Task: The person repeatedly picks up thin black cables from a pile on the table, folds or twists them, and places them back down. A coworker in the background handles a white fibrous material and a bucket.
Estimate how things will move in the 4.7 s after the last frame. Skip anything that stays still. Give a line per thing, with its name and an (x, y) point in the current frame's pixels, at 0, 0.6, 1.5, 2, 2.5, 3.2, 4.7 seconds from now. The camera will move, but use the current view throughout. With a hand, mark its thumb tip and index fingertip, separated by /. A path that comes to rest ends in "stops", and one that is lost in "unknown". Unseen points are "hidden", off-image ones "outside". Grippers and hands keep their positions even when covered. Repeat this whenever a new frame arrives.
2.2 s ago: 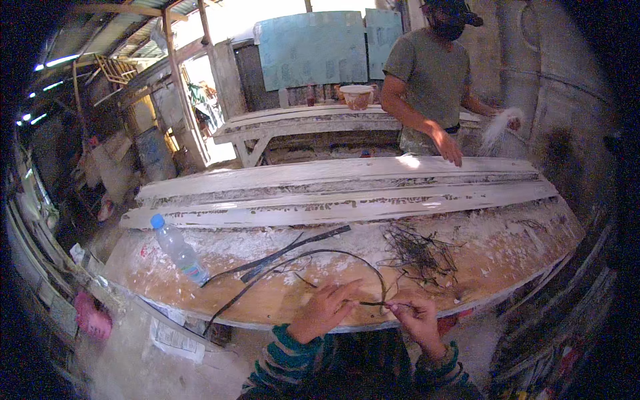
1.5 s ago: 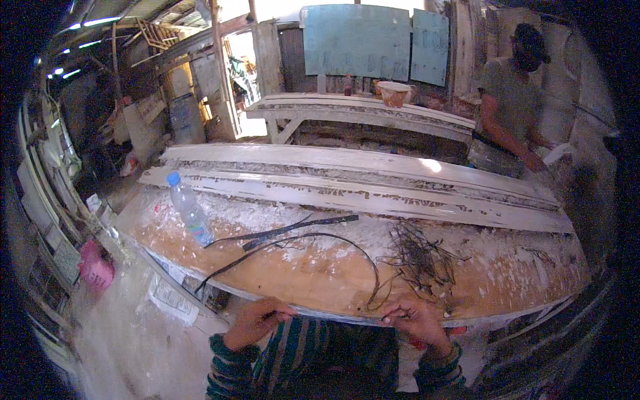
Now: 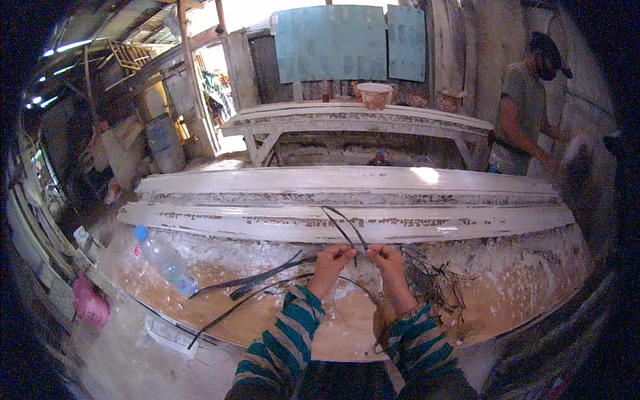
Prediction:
short thin black cable strip: (345, 227) (348, 229) (358, 231) (360, 237) (352, 233) (344, 238) (350, 233)
left hand: (353, 250)/(353, 253) (354, 251)/(354, 251) (357, 255)/(357, 253) (361, 260)/(360, 259) (350, 249)/(351, 251) (326, 241)/(327, 243) (347, 247)/(351, 250)
right hand: (367, 250)/(368, 250) (360, 261)/(360, 258) (360, 260)/(362, 259) (369, 251)/(369, 252) (367, 251)/(368, 255) (381, 248)/(383, 247) (359, 268)/(355, 257)

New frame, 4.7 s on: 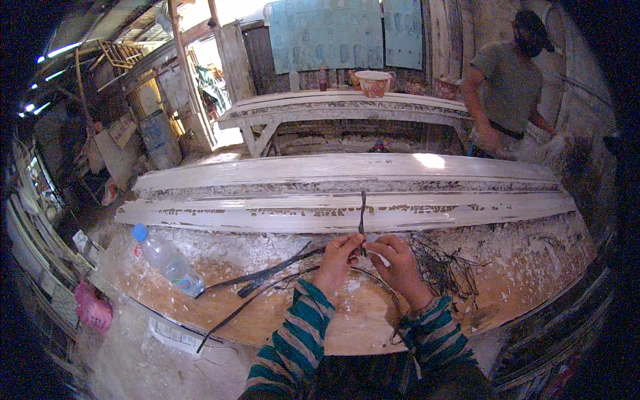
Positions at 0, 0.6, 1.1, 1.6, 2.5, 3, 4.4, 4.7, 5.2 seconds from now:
short thin black cable strip: (362, 222) (369, 222) (368, 224) (354, 223) (341, 220) (359, 218) (387, 241) (388, 238) (396, 234)
left hand: (359, 236)/(363, 239) (364, 240)/(365, 242) (366, 241)/(366, 243) (364, 240)/(364, 242) (365, 241)/(364, 239) (368, 245)/(361, 246) stops

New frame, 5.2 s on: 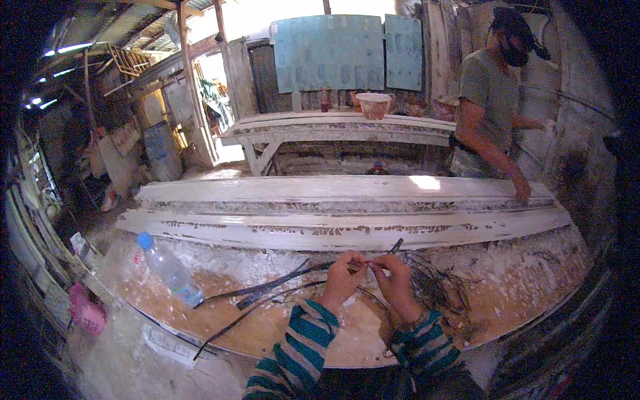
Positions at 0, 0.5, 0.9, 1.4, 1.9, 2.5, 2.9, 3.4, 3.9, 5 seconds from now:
short thin black cable strip: (390, 252) (373, 262) (374, 264) (369, 259) (370, 262) (359, 271) (366, 263) (364, 261) (363, 260) (365, 265)

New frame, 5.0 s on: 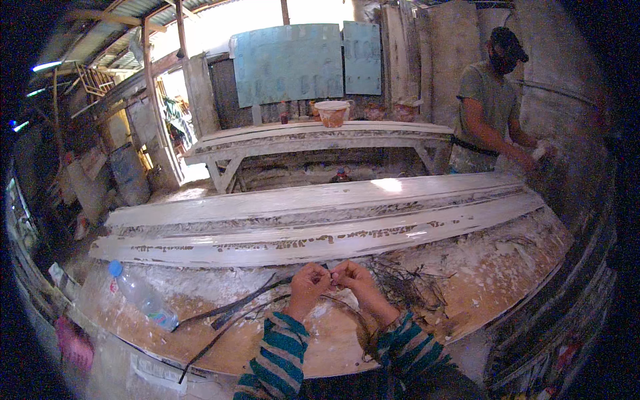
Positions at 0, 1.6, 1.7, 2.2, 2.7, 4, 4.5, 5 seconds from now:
short thin black cable strip: (331, 274) (335, 277) (335, 278) (326, 276) (325, 278) (321, 268) (332, 276) (347, 280)
left hand: (330, 275)/(327, 274) (327, 267)/(331, 265) (329, 268)/(333, 267) (323, 269)/(325, 271) (323, 271)/(324, 271) (305, 266)/(305, 258) (321, 268)/(318, 272) (341, 292)/(334, 294)
right hand: (334, 275)/(333, 274) (334, 276)/(336, 272) (334, 276)/(336, 272) (330, 282)/(330, 276) (331, 287)/(330, 285) (348, 269)/(344, 266) (343, 273)/(345, 263) (355, 264)/(354, 253)

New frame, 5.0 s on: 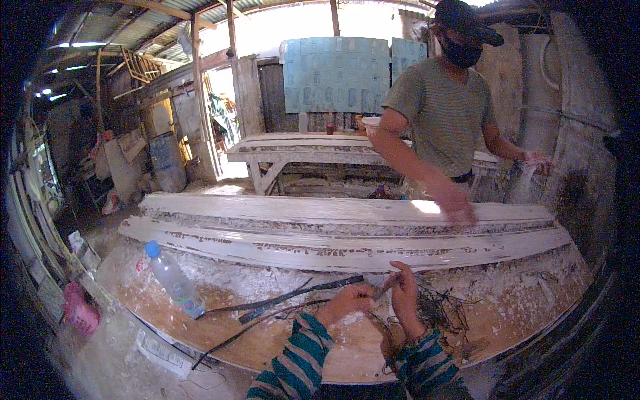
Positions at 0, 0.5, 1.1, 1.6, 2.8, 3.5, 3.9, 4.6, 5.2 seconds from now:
short thin black cable strip: (381, 293) (346, 284) (341, 299) (374, 292) (373, 293) (341, 287) (369, 280) (352, 285) (369, 280)
left hand: (373, 304)/(366, 305) (333, 266)/(329, 268) (335, 273)/(334, 273) (366, 303)/(360, 299) (366, 296)/(362, 293) (334, 269)/(333, 270) (359, 286)/(357, 285) (337, 270)/(336, 271) (358, 283)/(354, 283)
right hand: (390, 279)/(391, 269) (358, 304)/(358, 296) (351, 321)/(345, 314) (388, 275)/(390, 270) (384, 283)/(384, 281) (356, 311)/(352, 304) (377, 291)/(381, 289) (367, 299)/(368, 298) (376, 287)/(384, 288)

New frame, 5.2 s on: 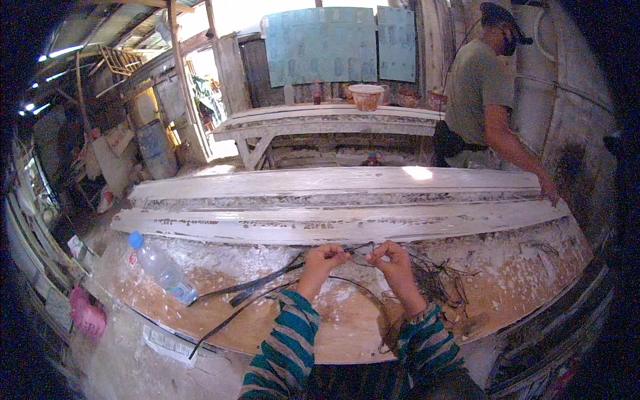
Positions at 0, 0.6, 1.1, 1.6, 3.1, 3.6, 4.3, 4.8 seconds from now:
short thin black cable strip: (360, 253) (386, 275) (357, 252) (348, 262) (348, 270) (380, 275) (368, 252) (336, 266)
left hand: (348, 256)/(345, 257) (383, 289)/(376, 287) (337, 250)/(331, 253) (339, 250)/(336, 250) (347, 253)/(346, 253) (378, 283)/(369, 285) (347, 250)/(346, 254) (318, 240)/(317, 248)
right hand: (367, 260)/(376, 260) (391, 245)/(398, 246) (377, 255)/(378, 254) (357, 276)/(361, 271) (355, 283)/(357, 279) (391, 248)/(392, 243) (387, 249)/(390, 246) (353, 277)/(356, 278)

